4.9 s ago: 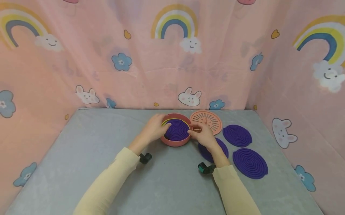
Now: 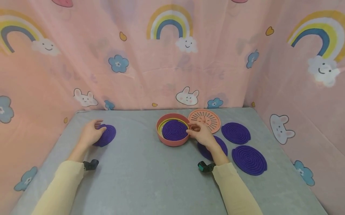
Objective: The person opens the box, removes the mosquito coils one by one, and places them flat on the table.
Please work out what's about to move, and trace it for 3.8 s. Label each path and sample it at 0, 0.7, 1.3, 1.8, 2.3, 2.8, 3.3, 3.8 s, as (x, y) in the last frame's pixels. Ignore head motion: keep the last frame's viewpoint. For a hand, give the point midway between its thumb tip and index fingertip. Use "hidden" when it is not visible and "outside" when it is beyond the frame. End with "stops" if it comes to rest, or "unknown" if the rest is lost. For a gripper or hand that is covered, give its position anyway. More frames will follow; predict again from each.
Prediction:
purple spiral mosquito coil: (175, 130) (175, 130) (175, 130) (175, 131) (175, 130) (175, 129) (175, 127) (169, 121)
left hand: (110, 124) (144, 119) (172, 117) (178, 118) (179, 121) (177, 120) (179, 122) (171, 114)

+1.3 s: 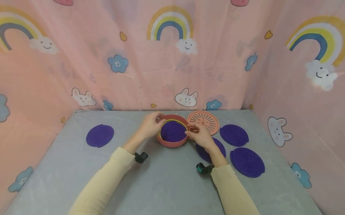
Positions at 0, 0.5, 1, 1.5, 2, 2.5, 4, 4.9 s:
purple spiral mosquito coil: (174, 131) (173, 132) (174, 131) (174, 130) (174, 128) (168, 122) (131, 129) (131, 130)
left hand: (171, 118) (177, 119) (178, 122) (176, 121) (178, 123) (170, 115) (131, 123) (138, 121)

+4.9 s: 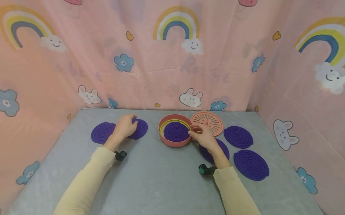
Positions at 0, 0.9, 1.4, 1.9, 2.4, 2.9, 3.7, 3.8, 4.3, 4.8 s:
purple spiral mosquito coil: (176, 132) (176, 132) (176, 132) (176, 132) (178, 130) (178, 130) (162, 125) (157, 126) (131, 135) (121, 145)
left hand: (142, 119) (174, 119) (181, 121) (181, 122) (181, 120) (183, 124) (165, 119) (160, 119) (134, 128) (123, 139)

